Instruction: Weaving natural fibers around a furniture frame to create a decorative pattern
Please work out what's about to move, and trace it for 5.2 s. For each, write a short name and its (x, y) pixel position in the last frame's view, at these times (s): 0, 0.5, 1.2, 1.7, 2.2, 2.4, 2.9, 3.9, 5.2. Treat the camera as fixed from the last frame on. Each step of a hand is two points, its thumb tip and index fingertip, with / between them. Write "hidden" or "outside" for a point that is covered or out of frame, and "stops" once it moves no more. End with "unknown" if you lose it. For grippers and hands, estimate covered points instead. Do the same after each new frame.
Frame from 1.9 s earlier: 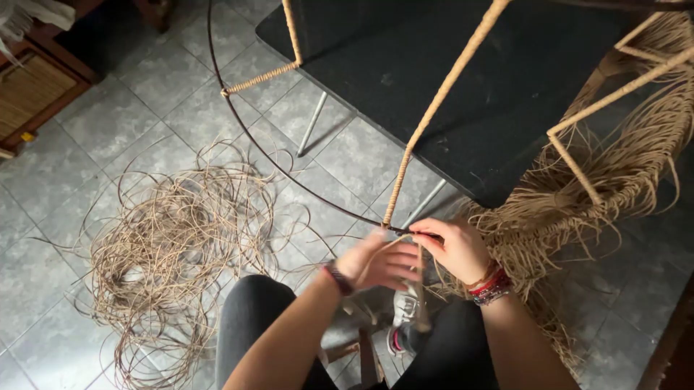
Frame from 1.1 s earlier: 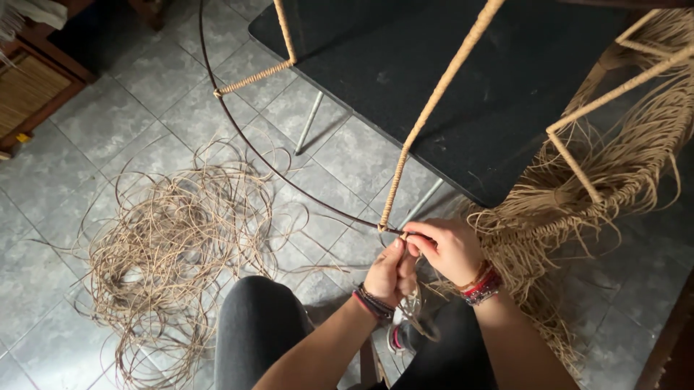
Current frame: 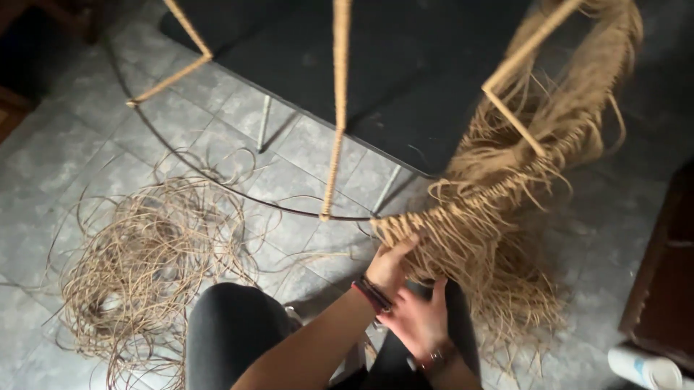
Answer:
tan fiber strand: hidden hidden hidden hidden hidden hidden (235, 263) (227, 249) (139, 285)
bunch of knotted tan fiber fringe: (455, 247) (458, 267) (523, 274) (466, 218) stops
left hand: (414, 237)/(422, 227) (383, 231)/(399, 236) (435, 232)/(449, 233) (434, 287)/(439, 284) (237, 284)/(236, 275) (187, 285)/(190, 278) (238, 258)/(240, 257) (255, 292)/(244, 277) (165, 282)/(171, 277)
right hand: (443, 277)/(399, 273) (552, 306)/(539, 294) (596, 313)/(651, 310) (417, 318)/(419, 301) (261, 318)/(255, 291) (201, 291)/(199, 274) (215, 241)/(218, 238) (221, 256)/(221, 266) (302, 308)/(300, 299)

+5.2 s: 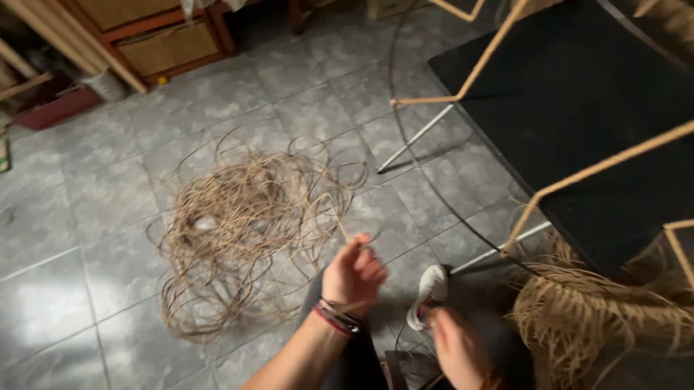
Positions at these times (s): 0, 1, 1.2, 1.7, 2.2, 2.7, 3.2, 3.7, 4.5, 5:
tan fiber strand: (345, 233) (433, 284) (414, 266) (425, 278) (482, 308) (470, 283) (493, 303) (501, 335) (506, 335) (499, 328)
left hand: (364, 241)/(371, 241) (437, 342)/(428, 337) (405, 249)/(410, 261) (412, 276)/(421, 259) (461, 339)/(471, 310) (436, 365)/(434, 359) (465, 349)/(458, 359) (513, 292)/(526, 303) (518, 284)/(542, 306) (503, 260)/(514, 288)
right hand: (431, 323)/(430, 316) (445, 285)/(430, 289) (449, 307)/(440, 326) (433, 314)/(432, 309) (475, 314)/(460, 330) (510, 307)/(483, 302) (522, 312)/(487, 297) (466, 337)/(464, 364) (473, 351)/(471, 372) (484, 343)/(485, 365)

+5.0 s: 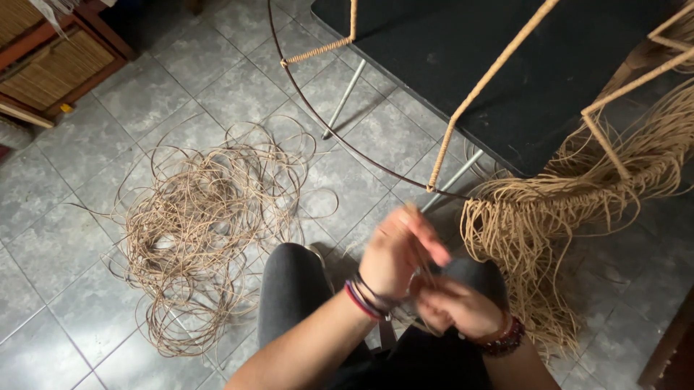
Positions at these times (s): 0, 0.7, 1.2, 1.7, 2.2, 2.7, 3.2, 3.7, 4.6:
tan fiber strand: (425, 276) (415, 272) (407, 270) (378, 234) (397, 238) (436, 252) (426, 237) (422, 184) (435, 217)
left hand: (404, 212)/(420, 237) (443, 292)/(447, 242) (378, 288)/(365, 227) (302, 247)/(290, 241) (378, 254)/(376, 242) (410, 270)/(399, 271) (403, 234)/(394, 231) (435, 236)/(445, 217) (441, 259)/(438, 261)
right hand: (423, 291)/(429, 311) (454, 274)/(445, 275) (470, 278)/(471, 277) (509, 276)/(507, 270) (494, 276)/(499, 279) (481, 273)/(488, 277) (476, 259)/(486, 267) (469, 201)/(466, 192) (453, 244)/(442, 234)

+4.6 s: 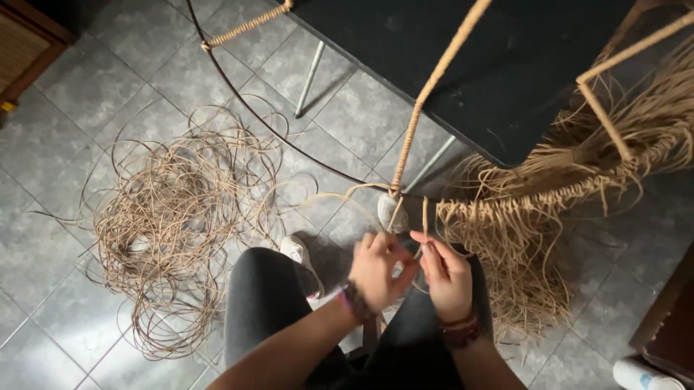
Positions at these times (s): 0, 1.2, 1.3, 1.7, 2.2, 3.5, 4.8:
tan fiber strand: (407, 217) (415, 236) (417, 236) (422, 238) (420, 235) (417, 239) (423, 204)
left hand: (415, 266)/(412, 269) (400, 256)/(407, 254) (412, 254)/(421, 248) (443, 316)/(435, 336) (469, 311)/(451, 322) (395, 288)/(395, 269) (429, 142)/(422, 144)
right hand: (428, 247)/(416, 235) (418, 236)/(421, 234) (425, 234)/(426, 234) (430, 230)/(428, 233) (425, 229)/(420, 230) (432, 230)/(423, 230) (422, 251)/(421, 259)

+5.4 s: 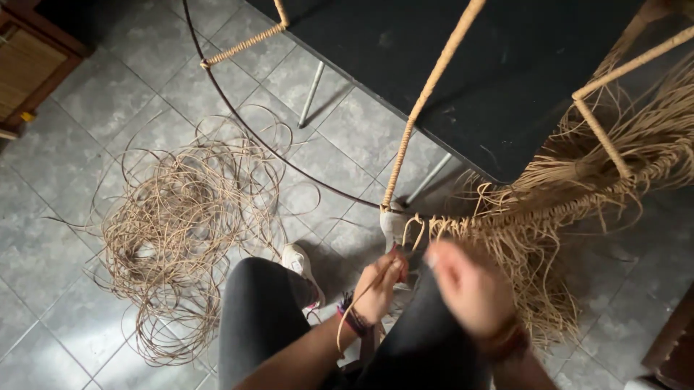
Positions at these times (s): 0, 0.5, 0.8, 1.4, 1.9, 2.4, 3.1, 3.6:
tan fiber strand: (408, 238) (411, 223) (413, 221) (428, 226) hidden hidden hidden hidden
bunch of knotted tan fiber fringe: (520, 265) (520, 265) (520, 265) (520, 265) (501, 255) (551, 287) (513, 214) (513, 214)
left hand: (400, 261)/(404, 275) (418, 218)/(417, 214) (406, 223)/(421, 242) (429, 240)/(417, 209) (461, 250)/(457, 226) (451, 236)/(463, 254) (248, 231)/(249, 224) (274, 211)/(272, 208)
right hand: (423, 262)/(422, 253) (417, 221)/(410, 203) (414, 221)/(408, 208) (421, 220)/(427, 212) (463, 272)/(414, 268) (597, 348)/(649, 351) (258, 244)/(250, 226) (243, 209)/(246, 205)

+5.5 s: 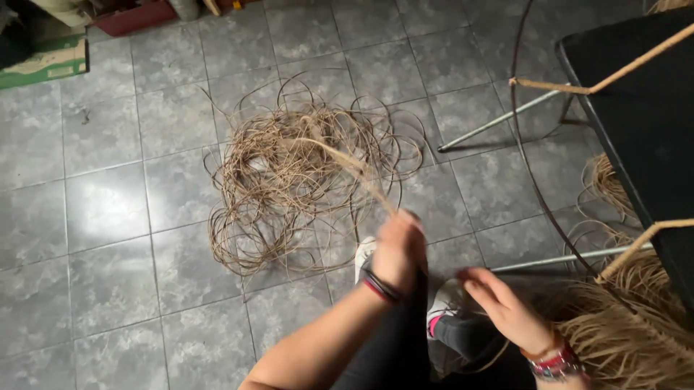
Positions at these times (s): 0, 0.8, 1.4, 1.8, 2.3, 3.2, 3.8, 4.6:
tan fiber strand: (374, 193) (493, 254) (529, 313) (531, 346) (561, 340) (550, 365) (536, 356) (499, 332)
left hand: (410, 225)/(418, 234) (484, 321)/(480, 328) (520, 326)/(523, 338) (522, 360)/(512, 379) (521, 354)/(523, 337) (587, 331)/(598, 344) (530, 342)/(593, 281) (566, 386)/(583, 354)
right hand: (468, 283)/(459, 276) (501, 300)/(484, 273) (533, 320)/(526, 291) (556, 312)/(531, 308) (574, 317)/(541, 318) (547, 352)/(528, 349) (551, 355)/(549, 350) (571, 380)/(570, 389)

